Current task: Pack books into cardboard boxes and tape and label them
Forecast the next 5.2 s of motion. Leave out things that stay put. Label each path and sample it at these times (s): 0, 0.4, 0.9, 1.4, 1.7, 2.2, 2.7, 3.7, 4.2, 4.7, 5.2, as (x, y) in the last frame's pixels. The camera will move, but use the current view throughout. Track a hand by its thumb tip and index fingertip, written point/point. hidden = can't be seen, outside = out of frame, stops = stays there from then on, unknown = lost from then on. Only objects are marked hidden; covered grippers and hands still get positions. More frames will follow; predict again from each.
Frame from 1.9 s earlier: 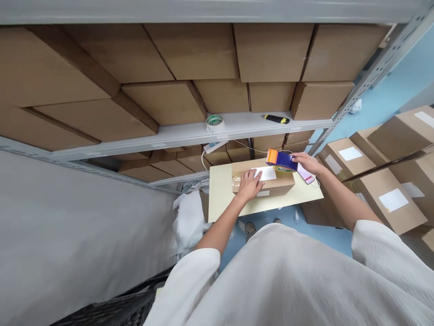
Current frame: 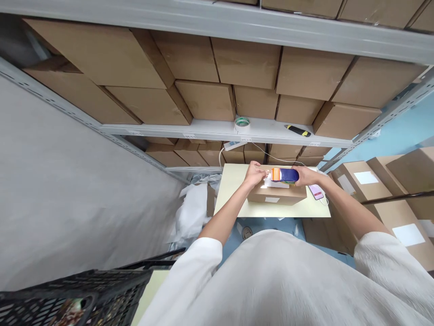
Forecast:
blue and orange tape dispenser: (285, 175) (279, 174) (277, 172) (275, 173) (275, 172) (275, 173) (277, 175) (327, 183) (313, 184) (311, 187) (309, 150)
left hand: (269, 174)/(260, 166) (252, 171)/(241, 165) (242, 173)/(232, 169) (248, 178)/(241, 175) (249, 179)/(241, 176) (248, 180)/(249, 171) (258, 187)/(256, 168) (257, 186)/(256, 169) (257, 186)/(256, 167) (258, 186)/(257, 168) (258, 187)/(259, 170)
right hand: (296, 185)/(290, 176) (291, 184)/(286, 175) (285, 181)/(283, 173) (282, 183)/(283, 174) (280, 183)/(282, 174) (281, 182)/(281, 173) (288, 182)/(285, 174) (337, 189)/(334, 183) (323, 190)/(319, 182) (319, 194)/(315, 185) (314, 151)/(314, 155)

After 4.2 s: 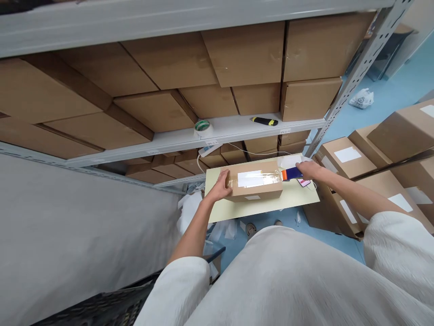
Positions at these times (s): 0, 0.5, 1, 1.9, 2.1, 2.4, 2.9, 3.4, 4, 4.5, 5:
blue and orange tape dispenser: (292, 174) (290, 178) (274, 141) (231, 127) stops
white label paper: (290, 161) (290, 161) (290, 161) (290, 161) (290, 161) (290, 161) (290, 161) (295, 157) (298, 160) (308, 153) (306, 155)
left hand: (232, 189)/(230, 169) (233, 189)/(231, 170) (233, 189)/(232, 171) (233, 191)/(233, 174) (231, 191)/(232, 174) (233, 191)/(239, 175) (273, 174)/(278, 165) (279, 168)/(283, 160) (283, 161)/(287, 153) (300, 158)/(301, 153) (302, 157)/(298, 153)
right hand: (303, 179)/(298, 170) (298, 184)/(294, 174) (278, 141)/(282, 145) (236, 133)/(239, 121) (253, 136)/(254, 128) (296, 156)/(295, 154) (300, 164)/(298, 165) (285, 161)/(285, 159) (286, 154)/(292, 155) (314, 155)/(310, 150) (313, 156)/(307, 152)

